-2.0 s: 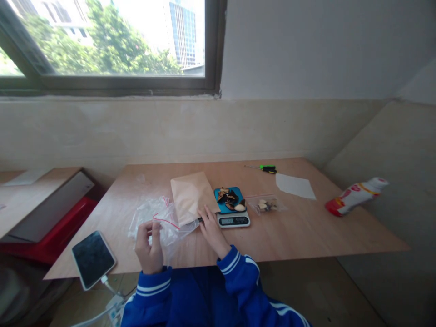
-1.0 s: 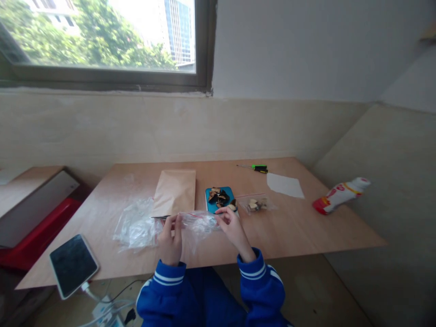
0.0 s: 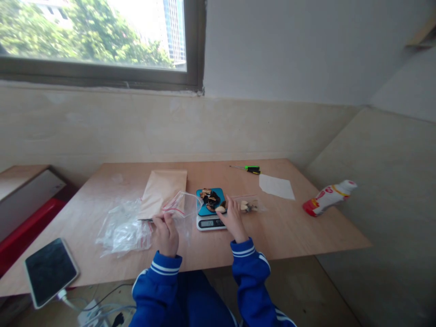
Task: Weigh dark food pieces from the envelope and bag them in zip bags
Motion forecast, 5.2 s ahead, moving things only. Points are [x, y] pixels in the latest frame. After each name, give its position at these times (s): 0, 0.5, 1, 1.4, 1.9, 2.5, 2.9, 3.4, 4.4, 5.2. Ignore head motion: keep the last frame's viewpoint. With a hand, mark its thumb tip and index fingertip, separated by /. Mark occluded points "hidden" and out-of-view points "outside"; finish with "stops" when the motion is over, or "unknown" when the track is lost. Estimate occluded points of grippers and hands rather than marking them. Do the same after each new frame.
clear zip bag with red seal: [181, 213] [190, 215] [188, 218] [188, 219] [190, 218] [181, 220] [180, 220] [181, 221] [195, 228] [196, 237]
pale-faced dark food piece: [221, 208] [227, 192] hidden hidden hidden hidden hidden hidden hidden hidden
handful of dark and tan food pieces: [205, 194] [205, 194] [205, 194] [205, 194] [205, 195] [206, 195] [209, 194] [195, 192] hidden hidden
left hand: [167, 214]/[167, 219] [176, 215]/[176, 219] [173, 217]/[173, 222] [172, 219]/[173, 223] [175, 220]/[175, 224] [164, 223]/[165, 227] [163, 223]/[163, 227] [165, 222]/[167, 225] [174, 224]/[172, 213] [166, 225]/[171, 227]
right hand: [220, 210]/[224, 195] [221, 197]/[232, 182] [209, 205]/[211, 190] [214, 205]/[212, 195] [210, 197]/[206, 186] [203, 197]/[204, 187] [208, 198]/[205, 189] [197, 202]/[198, 178] [211, 219]/[207, 220] [219, 221]/[215, 222]

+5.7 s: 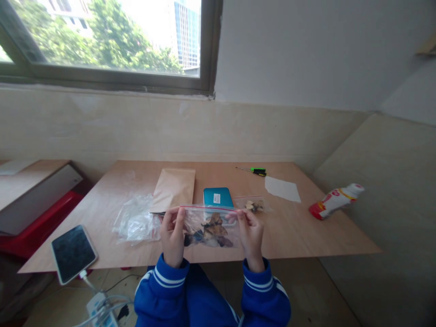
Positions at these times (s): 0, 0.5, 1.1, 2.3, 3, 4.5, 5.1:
clear zip bag with red seal: [208, 227] [215, 224] [218, 224] [215, 223] [215, 228] [213, 233] [211, 229]
left hand: [183, 210]/[185, 213] [191, 209]/[193, 209] [195, 210]/[195, 214] [197, 215]/[197, 217] [208, 223]/[209, 222] [206, 222]/[207, 223] [197, 214]/[199, 221]
right hand: [238, 210]/[230, 217] [233, 211]/[231, 212] [239, 210]/[237, 216] [229, 217]/[228, 222] [232, 219]/[230, 226] [221, 219]/[218, 225] [227, 218]/[225, 221]

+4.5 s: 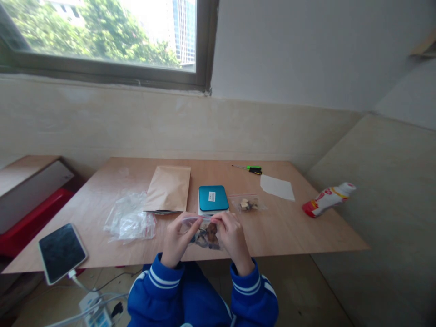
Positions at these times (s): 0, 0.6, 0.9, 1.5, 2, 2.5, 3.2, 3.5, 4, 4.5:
clear zip bag with red seal: [206, 232] [204, 228] [213, 235] [246, 201] [245, 201] [243, 189] [244, 192] stops
dark curled food piece: hidden hidden hidden hidden hidden hidden hidden hidden [183, 208] [211, 198]
left hand: [200, 221]/[201, 222] [190, 213]/[193, 219] [194, 213]/[201, 217] [167, 210]/[175, 213] [152, 213]/[155, 201] [154, 209]/[163, 200] [169, 202]/[173, 196] [170, 205]/[174, 199] [169, 200]/[171, 196] [168, 199]/[170, 195]
right hand: [214, 217]/[212, 224] [221, 216]/[219, 219] [231, 213]/[229, 218] [255, 187]/[256, 191] [242, 202]/[245, 193] [237, 190]/[242, 181] [178, 203]/[178, 198] [180, 207]/[177, 204] [186, 212]/[182, 206] [211, 199]/[210, 193]

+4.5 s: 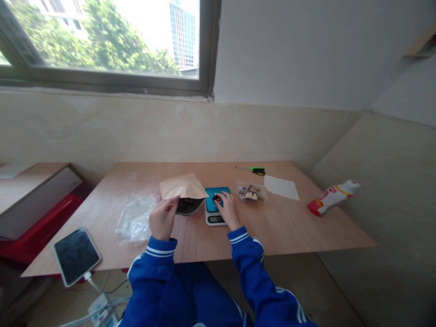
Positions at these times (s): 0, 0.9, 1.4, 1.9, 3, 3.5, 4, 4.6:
tan and dark food piece: hidden hidden [186, 211] [193, 207] [222, 205] stops
tan and dark food piece: hidden hidden hidden hidden hidden [186, 211] [186, 214] [225, 188]
right hand: [217, 200]/[216, 194] [189, 209]/[185, 207] [191, 214]/[183, 211] [196, 211]/[194, 207] [192, 214]/[184, 207] [193, 214]/[188, 212] [191, 216]/[185, 215] [228, 191]/[225, 189]

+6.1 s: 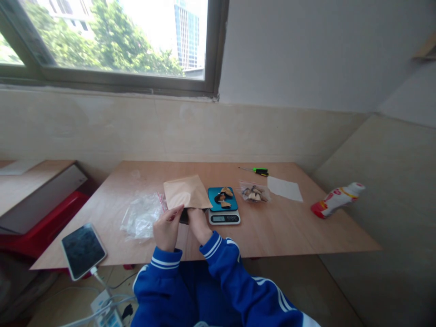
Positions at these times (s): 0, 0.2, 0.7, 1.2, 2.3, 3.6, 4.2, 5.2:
dark food piece: hidden hidden [206, 207] [230, 198] stops
left hand: [181, 209]/[182, 207] [180, 208]/[181, 205] [177, 205]/[178, 202] [178, 206]/[178, 203] [180, 209]/[180, 206] [169, 206]/[169, 203] [174, 209]/[175, 206] [179, 210]/[179, 208]
right hand: [188, 209]/[183, 207] [190, 213]/[185, 210] [206, 211]/[204, 202] [230, 199]/[228, 200] [184, 214]/[181, 209] [215, 205]/[212, 195] [182, 225]/[171, 222] [185, 217]/[179, 213]

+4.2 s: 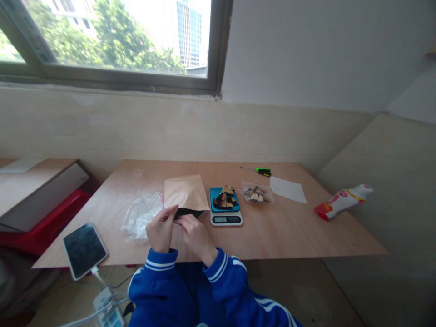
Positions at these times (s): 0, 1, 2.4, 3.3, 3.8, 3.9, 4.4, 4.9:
dark flat food piece: hidden hidden [202, 224] [189, 216] [187, 217] hidden hidden hidden
right hand: [183, 226]/[172, 222] [186, 217]/[180, 214] [205, 226]/[204, 221] [194, 218]/[187, 213] [193, 222]/[182, 216] [189, 224]/[177, 215] [177, 201]/[171, 195] [186, 205]/[175, 197]

